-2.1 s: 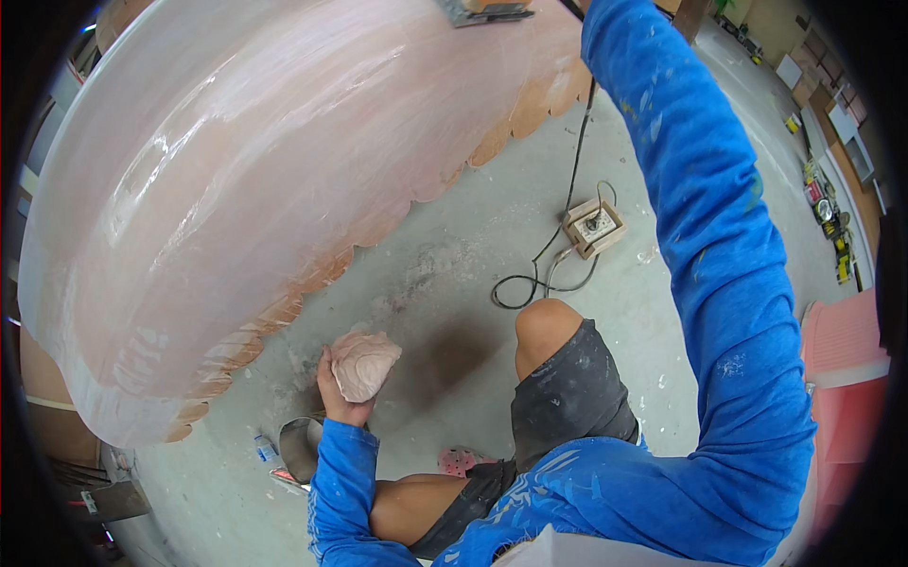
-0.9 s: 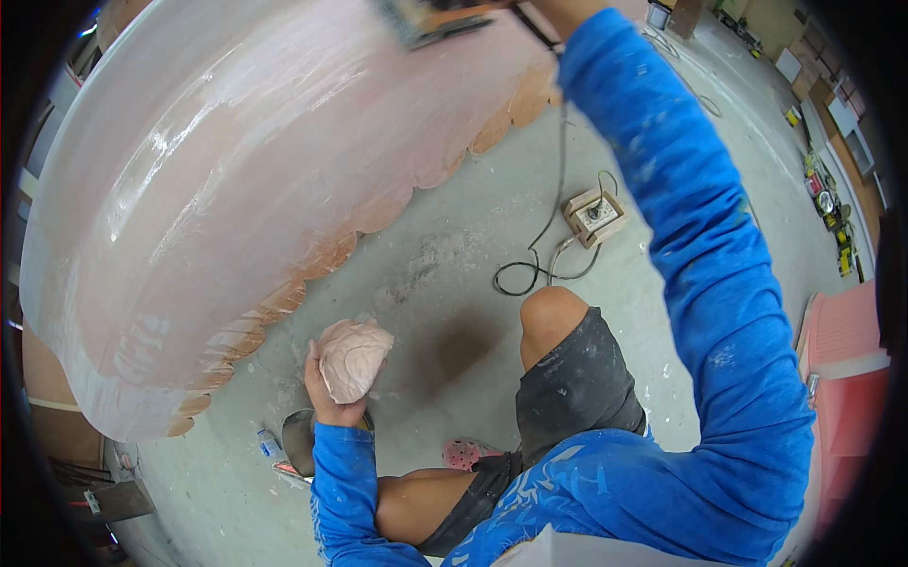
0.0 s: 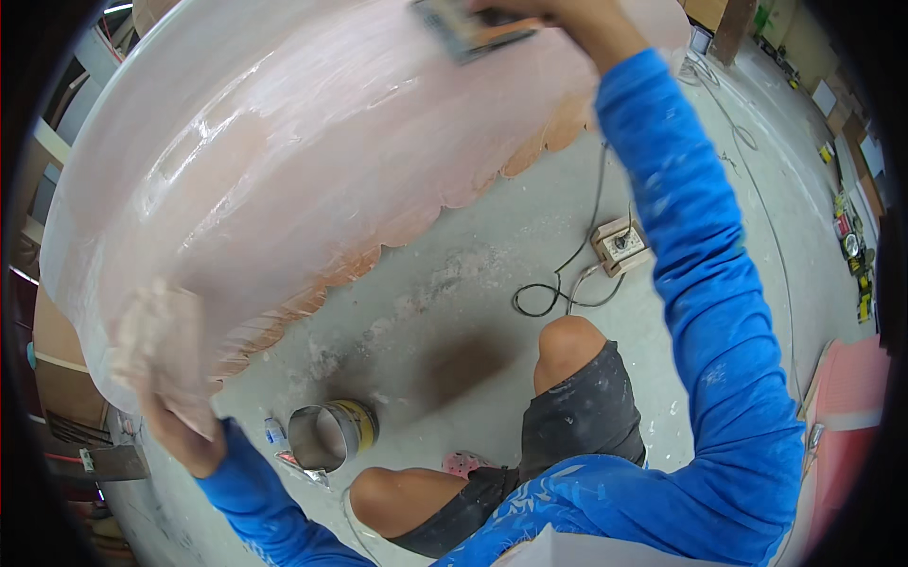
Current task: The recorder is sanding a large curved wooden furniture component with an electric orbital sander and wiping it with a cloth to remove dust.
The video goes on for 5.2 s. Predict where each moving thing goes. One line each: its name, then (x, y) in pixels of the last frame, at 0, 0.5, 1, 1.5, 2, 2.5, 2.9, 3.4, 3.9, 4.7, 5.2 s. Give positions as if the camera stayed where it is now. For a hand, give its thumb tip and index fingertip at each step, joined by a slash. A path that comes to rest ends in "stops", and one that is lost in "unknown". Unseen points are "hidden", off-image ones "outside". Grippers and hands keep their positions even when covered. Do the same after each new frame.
grey and orange electric sander: (475, 24) (588, 137) (589, 40) (255, 106) (408, 100) (209, 159) (326, 154) (454, 88) (448, 122) (322, 239) (515, 137)
pale pink wiping cloth: (163, 344) (319, 48) (382, 108) (251, 333) (319, 373) (309, 374) (307, 384) (327, 377) (332, 372) (313, 399) (327, 392)
left hand: (150, 363)/(151, 309) (341, 49)/(339, 36) (391, 125)/(382, 90) (261, 349)/(243, 322) (303, 364)/(310, 348) (290, 367)/(302, 349) (289, 373)/(304, 357) (297, 365)/(313, 349) (311, 359)/(327, 343) (289, 388)/(305, 372) (306, 376)/(322, 364)
right hand: outside (608, 173)/(602, 78) (602, 43)/outside (274, 114)/(280, 64) (436, 63)/outside (228, 174)/(222, 121) (354, 160)/(345, 95) (465, 44)/outside (457, 130)/(486, 69) (320, 290)/(296, 263) (507, 140)/(565, 108)

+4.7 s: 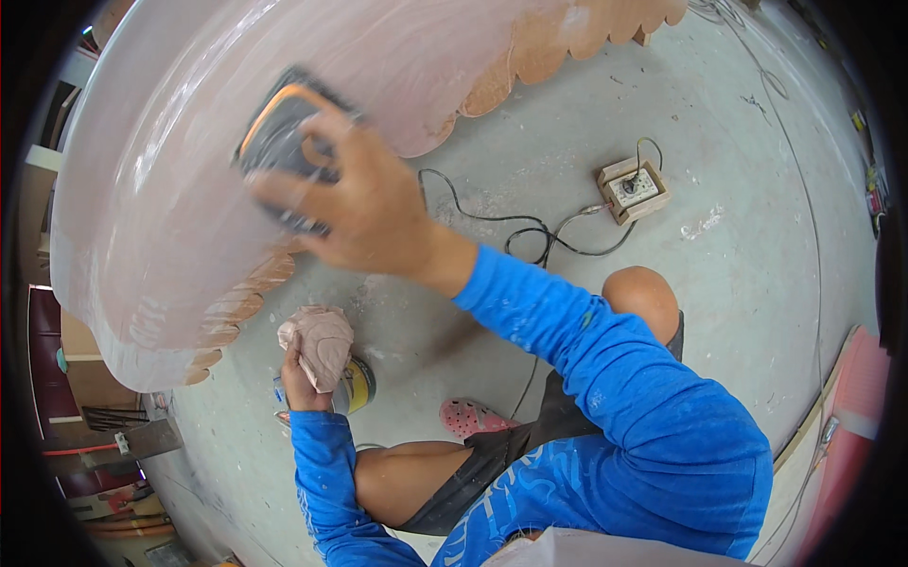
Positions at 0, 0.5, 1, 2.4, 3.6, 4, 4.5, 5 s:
grey and orange electric sander: (294, 146) (525, 24) (345, 173) outside (162, 53) (116, 156) outside outside
pale pink wiping cloth: (321, 344) (334, 336) (328, 310) (337, 299) (314, 297) (189, 326) (173, 106) outside
left hand: (294, 333)/(312, 316) (311, 319)/(330, 305) (305, 296)/(322, 281) (313, 280)/(336, 261) (276, 303)/(300, 269) (175, 336)/(182, 306) (200, 86)/(187, 76) outside
right hand: (301, 210)/(257, 173) (516, 25)/outside (355, 230)/(332, 235) outside unknown

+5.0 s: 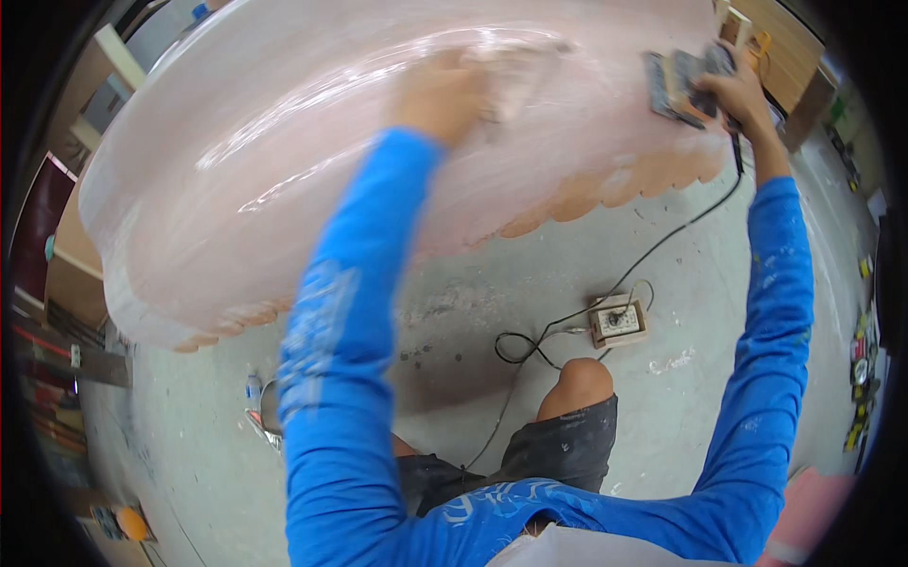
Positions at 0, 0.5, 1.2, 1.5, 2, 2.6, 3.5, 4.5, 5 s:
grey and orange electric sander: (687, 85) outside (223, 264) (420, 150) (380, 98) (601, 160) (400, 224) (396, 158) (471, 118)
pale pink wiping cloth: (514, 79) (337, 21) (160, 226) (176, 219) (197, 182) (407, 130) (192, 261) stops
left hand: (471, 82)/(474, 59) (333, 91)/(318, 24) (170, 249)/(152, 195) (187, 248)/(154, 187) (215, 205)/(186, 147) (470, 185)/(466, 138) (221, 257)/(181, 258) stops

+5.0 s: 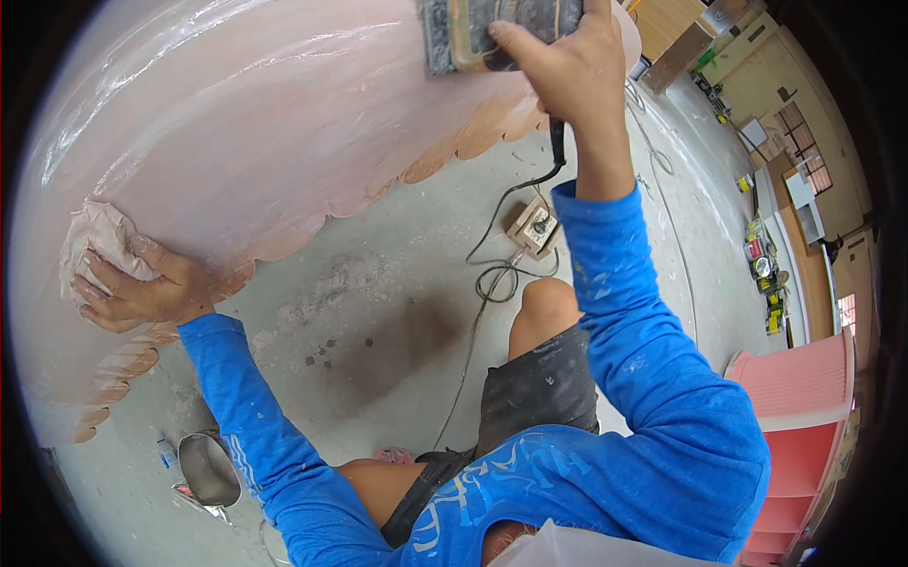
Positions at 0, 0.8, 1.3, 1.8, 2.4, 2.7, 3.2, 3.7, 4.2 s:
grey and orange electric sander: (490, 31) (420, 115) (419, 75) (438, 34) (517, 75) (389, 77) (444, 60) (337, 86) (429, 95)
pale pink wiping cloth: (105, 247) (104, 243) (219, 240) (331, 399) (332, 390) (324, 394) (329, 395) stops
left hand: (141, 234)/(90, 246) (144, 226)/(95, 241) (250, 273)/(240, 247) (325, 405)/(336, 393) (329, 395)/(330, 390) (333, 395)/(320, 403) (325, 391)/(316, 390) (324, 411)/(313, 405) (325, 408)/(314, 403)
right hand: (505, 40)/outside (434, 158)/(483, 92) (433, 112)/(472, 33) outside (533, 108)/(544, 64) (420, 90)/(377, 48) (486, 76)/(471, 14) (363, 96)/(308, 17) (435, 124)/(494, 60)

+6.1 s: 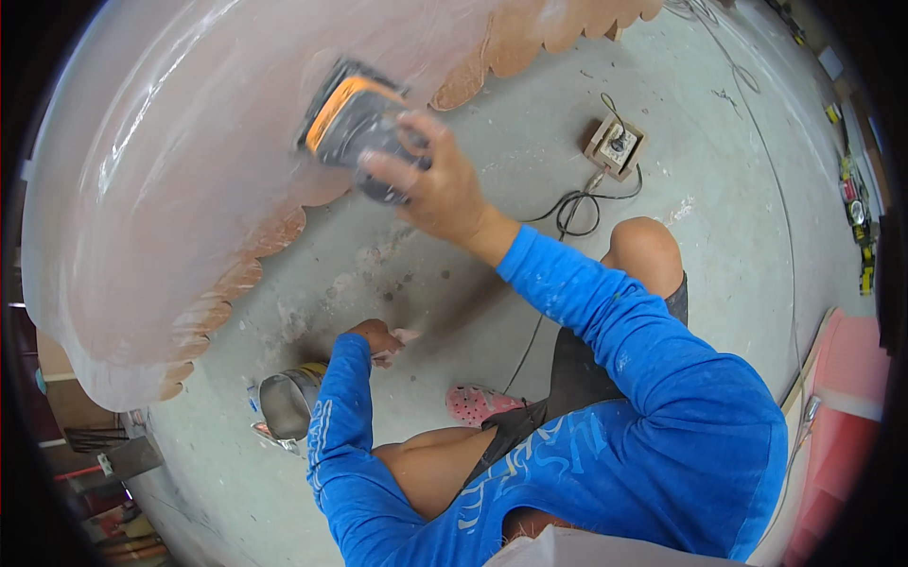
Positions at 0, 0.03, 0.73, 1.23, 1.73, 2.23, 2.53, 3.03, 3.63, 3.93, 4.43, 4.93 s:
grey and orange electric sander: (360, 128) (366, 111) (338, 177) (442, 71) outside outside (445, 38) outside outside outside outside hidden
pale pink wiping cloth: (397, 343) (395, 344) (404, 336) (406, 340) (234, 413) (264, 413) (278, 413) (296, 412) (272, 423) (201, 426) hidden outside
left hand: (401, 343)/(390, 346) (399, 346)/(388, 347) (408, 345)/(397, 346) (404, 346)/(405, 342) (231, 414)/(213, 396) (305, 309)/(294, 302) (302, 335)/(293, 330) (294, 392)/(291, 395) (272, 417)/(262, 417) (185, 423)/(177, 401) unknown
right hand: (381, 184)/(360, 163) (388, 163)/(373, 133) (343, 237)/(366, 179) (445, 114)/(486, 69) outside outside (463, 92)/(494, 37) (537, 14)/outside (481, 34)/outside unknown

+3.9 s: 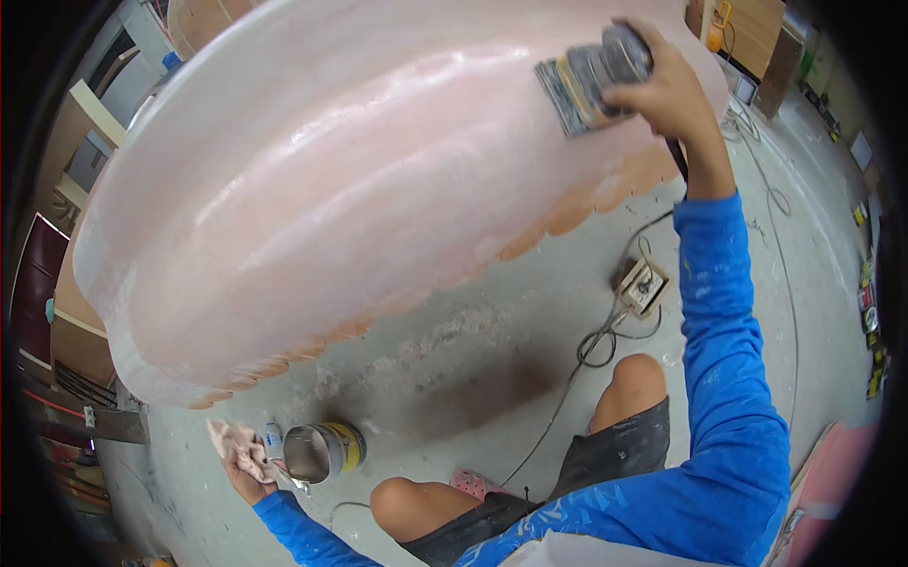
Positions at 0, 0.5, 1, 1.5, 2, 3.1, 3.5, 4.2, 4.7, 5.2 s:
grey and orange electric sander: (593, 79) (721, 147) outside outside outside outside outside outside outside outside
pale pink wiping cloth: (241, 448) outside outside (282, 4) outside outside outside (290, 42) (282, 43) (324, 164)
left hand: (228, 442)/(223, 421) (361, 6)/outside (374, 4)/outside outside/(285, 5) outside outside outside (302, 54)/(286, 37) (279, 62)/(282, 39) (300, 180)/(314, 176)
right hand: (619, 98)/(627, 32) (745, 176)/(741, 114) outside outside outside outside outside outside outside outside

